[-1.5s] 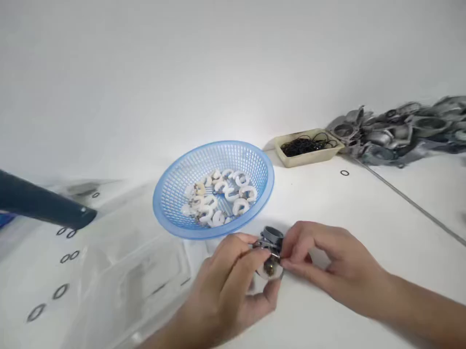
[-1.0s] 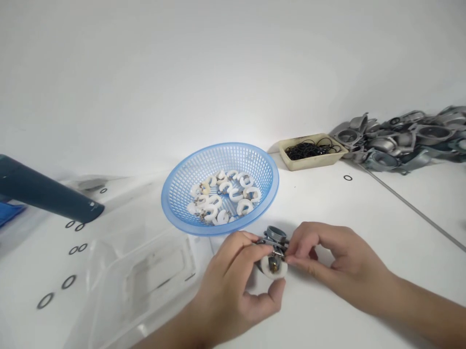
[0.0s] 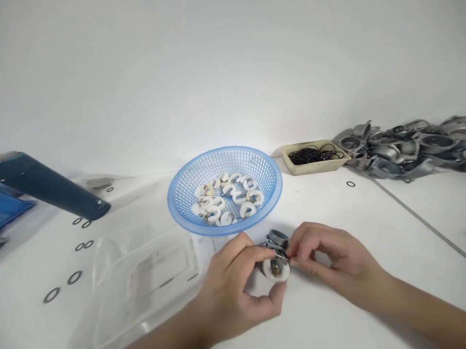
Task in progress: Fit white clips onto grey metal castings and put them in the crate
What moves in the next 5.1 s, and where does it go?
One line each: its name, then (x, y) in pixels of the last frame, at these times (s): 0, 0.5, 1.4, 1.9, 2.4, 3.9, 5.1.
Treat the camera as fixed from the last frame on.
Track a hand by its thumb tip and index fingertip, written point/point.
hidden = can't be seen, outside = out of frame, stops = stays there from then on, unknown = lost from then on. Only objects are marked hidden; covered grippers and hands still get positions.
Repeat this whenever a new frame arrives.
left hand: (273, 278)/(275, 254) (277, 278)/(273, 255) (272, 268)/(274, 253) (273, 272)/(275, 251) (273, 275)/(274, 254) (276, 280)/(272, 254) (274, 284)/(271, 255)
right hand: (293, 257)/(301, 266) (291, 260)/(287, 261) (288, 261)/(286, 263) (283, 255)/(288, 261) (282, 256)/(286, 263) (284, 255)/(287, 260) (294, 242)/(289, 244)

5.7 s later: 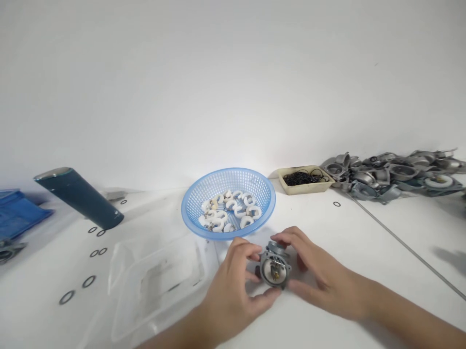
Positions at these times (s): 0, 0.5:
right hand: (287, 278)/(274, 240) (275, 299)/(264, 244)

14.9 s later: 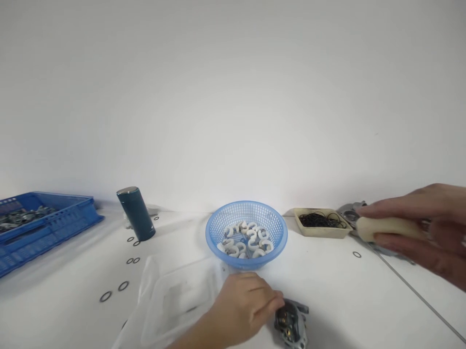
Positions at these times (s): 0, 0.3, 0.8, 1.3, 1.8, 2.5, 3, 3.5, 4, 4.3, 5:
grey metal casting: (291, 323) (290, 322) (287, 315) (278, 326) outside (296, 341) (298, 336) (291, 332) (283, 322) stops
cream-white plastic clip: hidden (305, 240) (316, 301) (311, 315) (309, 310) (310, 303) (309, 299) (310, 318) (304, 325) (301, 324) (302, 328)
left hand: (279, 301)/(284, 302) outside/(285, 295) outside/(288, 289) outside/(289, 317) outside (269, 326)/(300, 324) outside/(304, 323) outside/(298, 326) (296, 341)/(291, 318) (295, 339)/(293, 318) (298, 337)/(295, 317)

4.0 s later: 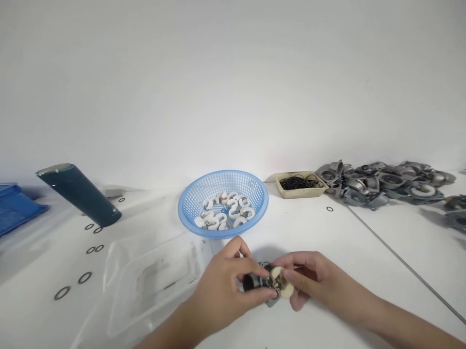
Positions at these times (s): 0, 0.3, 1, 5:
left hand: (274, 297)/(270, 278) (274, 296)/(272, 278) (277, 295)/(274, 277) (275, 278)/(277, 270)
right hand: (281, 269)/(271, 270) (277, 269)/(270, 274) (279, 272)/(280, 274) (182, 298)/(171, 301)

